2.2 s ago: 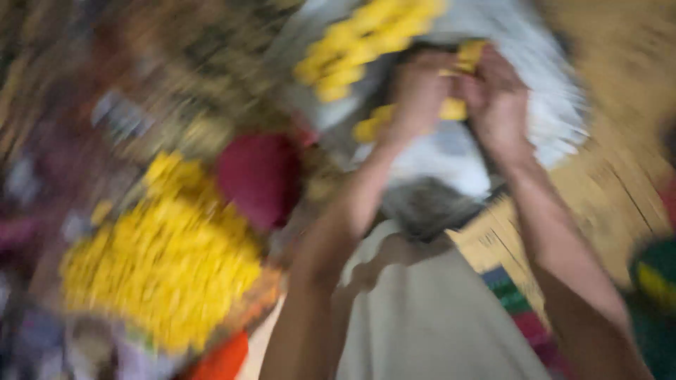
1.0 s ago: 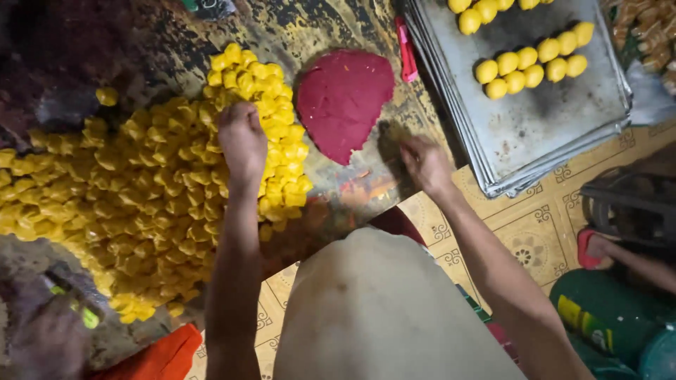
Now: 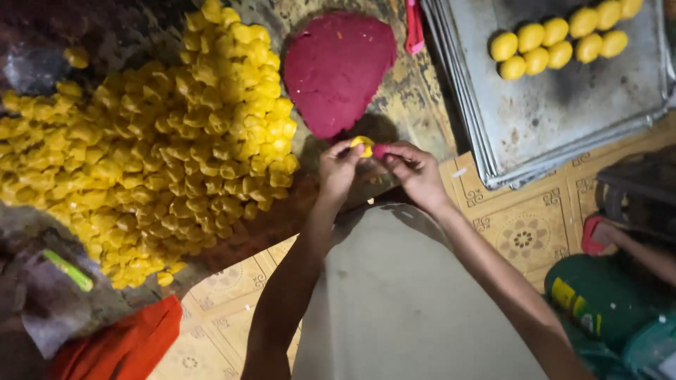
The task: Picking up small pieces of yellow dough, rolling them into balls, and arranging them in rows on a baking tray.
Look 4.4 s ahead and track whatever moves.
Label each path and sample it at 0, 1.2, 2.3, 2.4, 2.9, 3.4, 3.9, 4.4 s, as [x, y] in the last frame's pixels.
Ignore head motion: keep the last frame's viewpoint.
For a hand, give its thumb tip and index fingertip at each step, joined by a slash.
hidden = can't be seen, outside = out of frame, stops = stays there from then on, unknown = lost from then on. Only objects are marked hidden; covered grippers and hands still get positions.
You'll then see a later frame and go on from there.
yellow dough ball: [361, 146] [388, 154] [516, 95] [580, 52] hidden hidden hidden hidden
yellow dough ball: hidden hidden hidden hidden [290, 120] [307, 130] [316, 180] [355, 158]
pinch of magenta filling: hidden hidden hidden hidden hidden hidden [314, 155] [356, 159]
left hand: [361, 146]/[355, 140] [390, 167]/[388, 152] [405, 156]/[407, 143] [400, 165]/[405, 144] [308, 137]/[306, 129] [311, 131]/[304, 125] [315, 183]/[310, 180] [358, 165]/[352, 153]
right hand: [385, 160]/[380, 151] [395, 163]/[391, 144] [520, 112]/[518, 110] [593, 55]/[596, 57] [638, 40]/[621, 22] [359, 146]/[355, 139] [318, 164]/[321, 164] [360, 162]/[357, 151]

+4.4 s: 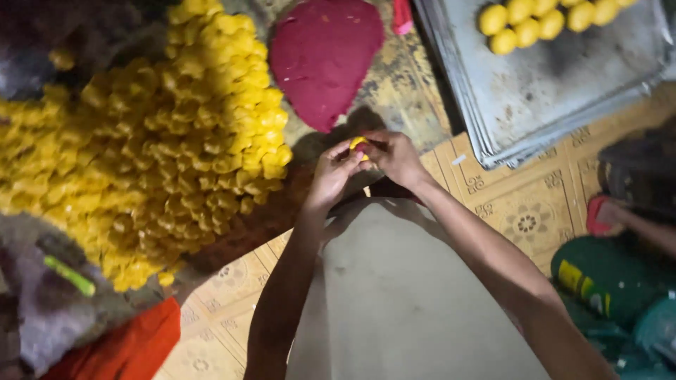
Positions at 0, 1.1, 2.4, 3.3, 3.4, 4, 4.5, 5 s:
yellow dough ball: [359, 147] [364, 150] [480, 113] stops
yellow dough ball: hidden hidden hidden hidden hidden [239, 132] [302, 175] [300, 151]
pinch of magenta filling: hidden hidden hidden hidden hidden hidden [261, 140] [264, 164]
left hand: [363, 155]/[357, 142] [370, 157]/[371, 141] [591, 65]/[613, 10] [467, 18]/outside [336, 18]/outside [219, 138]/[197, 110] [268, 195]/[266, 186] [262, 169]/[261, 162]
right hand: [365, 151]/[362, 140] [374, 154]/[371, 151] [645, 68]/outside outside outside [280, 155]/[277, 146] [257, 148]/[265, 144] [261, 183]/[249, 183]

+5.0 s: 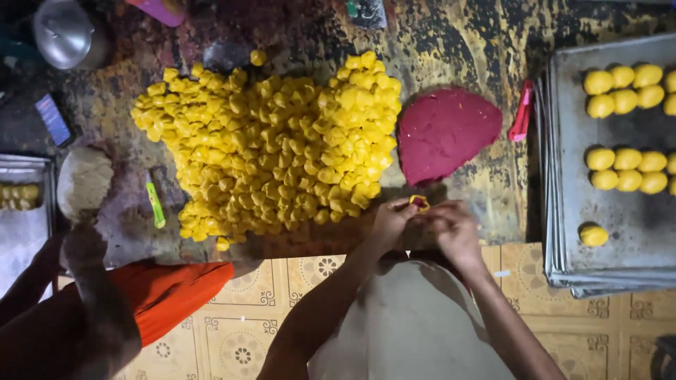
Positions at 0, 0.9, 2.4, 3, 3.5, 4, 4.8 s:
yellow dough ball: [419, 204] [441, 218] [611, 256] stops
yellow dough ball: hidden hidden [469, 241] [441, 224] [428, 195] [455, 209] [456, 216]
pinch of magenta filling: hidden hidden hidden hidden [443, 190] [458, 208] hidden
left hand: [419, 206]/[415, 199] [453, 224]/[455, 208] [490, 253]/[495, 240] [457, 230]/[455, 222] [441, 198]/[437, 194] [463, 212]/[461, 201] [459, 215]/[463, 211]
right hand: [437, 218]/[427, 213] [466, 219]/[465, 213] [636, 265]/[668, 261] [477, 195]/[485, 180] [446, 207]/[442, 191] [468, 217]/[473, 208] [466, 215]/[466, 209]

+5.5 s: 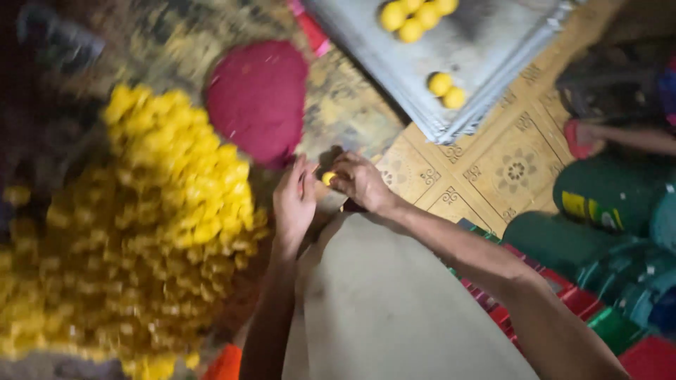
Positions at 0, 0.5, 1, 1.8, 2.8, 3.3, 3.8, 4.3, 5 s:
yellow dough ball: [330, 178] [476, 61] [451, 64] stops
yellow dough ball: hidden hidden [182, 239] [259, 189] [306, 176] [306, 170] [322, 168] [478, 74] [459, 79]
yellow dough ball: hidden hidden hidden hidden hidden hidden [210, 206] [338, 190] [304, 193]
left hand: [313, 175]/[308, 157] [305, 199]/[302, 184] [198, 223]/[182, 228] [260, 189]/[257, 184] [308, 179]/[308, 170] [326, 201]/[306, 171] [220, 204]/[212, 200] [339, 198]/[334, 183] [310, 197]/[298, 181]
right hand: [329, 184]/[330, 174] [454, 95]/[464, 72] [275, 186]/[273, 180] [278, 209]/[261, 207] [309, 183]/[301, 179] [314, 178]/[308, 172] [324, 177]/[325, 165] [470, 92]/[488, 69] [286, 150]/[282, 136]

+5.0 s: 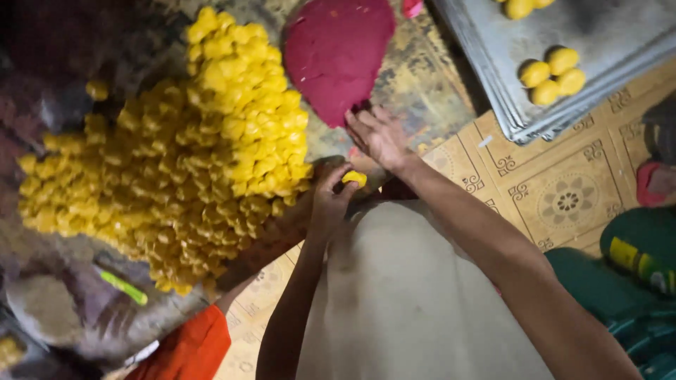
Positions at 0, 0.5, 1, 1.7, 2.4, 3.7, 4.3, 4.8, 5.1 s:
yellow dough ball: [354, 178] [333, 153] [366, 159] [371, 161] [370, 162] [547, 50] stops
yellow dough ball: hidden hidden hidden hidden hidden [316, 164] [328, 149] [357, 159] [361, 158]
pinch of magenta filling: hidden hidden hidden hidden hidden hidden [305, 157] [352, 164] hidden
left hand: [358, 183]/[350, 165] [333, 159]/[333, 152] [371, 165]/[364, 153] [371, 166]/[369, 154] [364, 158]/[355, 130] [306, 174]/[283, 153] [312, 164]/[310, 157] [351, 166]/[349, 157] [354, 163]/[348, 154]
right hand: [346, 131]/[345, 117] [336, 175]/[331, 165] [372, 169]/[372, 154] [373, 164]/[373, 162] [380, 166]/[381, 156] [312, 140]/[312, 131] [318, 180]/[305, 161] [357, 172]/[350, 157] [359, 178]/[347, 162]

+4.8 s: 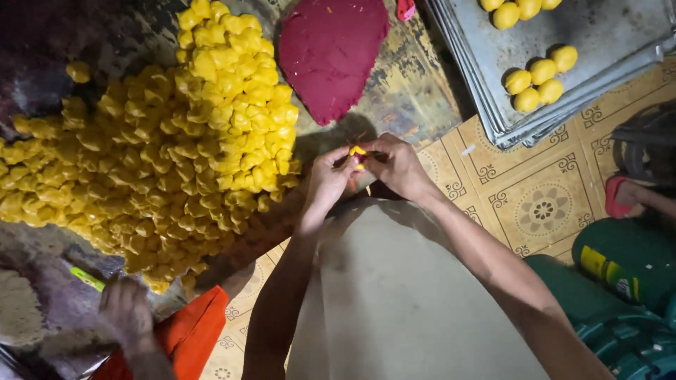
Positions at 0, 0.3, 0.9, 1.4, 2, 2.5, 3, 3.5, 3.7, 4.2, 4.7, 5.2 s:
yellow dough ball: [357, 156] [361, 155] [362, 163] [362, 168] [541, 95] [544, 83] [548, 71] stops
yellow dough ball: hidden hidden hidden hidden hidden hidden hidden [244, 127] [284, 191] [262, 170] [322, 154] [330, 151]
pinch of magenta filling: hidden hidden hidden hidden hidden hidden hidden hidden hidden [259, 169] [322, 157] hidden
left hand: [358, 161]/[355, 151] [360, 158]/[355, 148] [364, 159]/[364, 156] [365, 152]/[365, 132] [540, 123]/[557, 102] [583, 108]/[580, 68] [355, 77]/[358, 66] [239, 130]/[230, 116] [292, 197]/[285, 186] [265, 177]/[265, 171] [326, 158]/[323, 143] [336, 162]/[331, 145]
right hand: [365, 166]/[360, 151] [367, 172]/[356, 155] [364, 163]/[363, 159] [372, 165]/[375, 159] [600, 103]/[629, 83] [621, 78]/[622, 50] [598, 103]/[608, 84] [292, 153]/[287, 142] [259, 140]/[252, 127] [271, 176]/[263, 168] [324, 161]/[321, 147] [334, 153]/[328, 147]

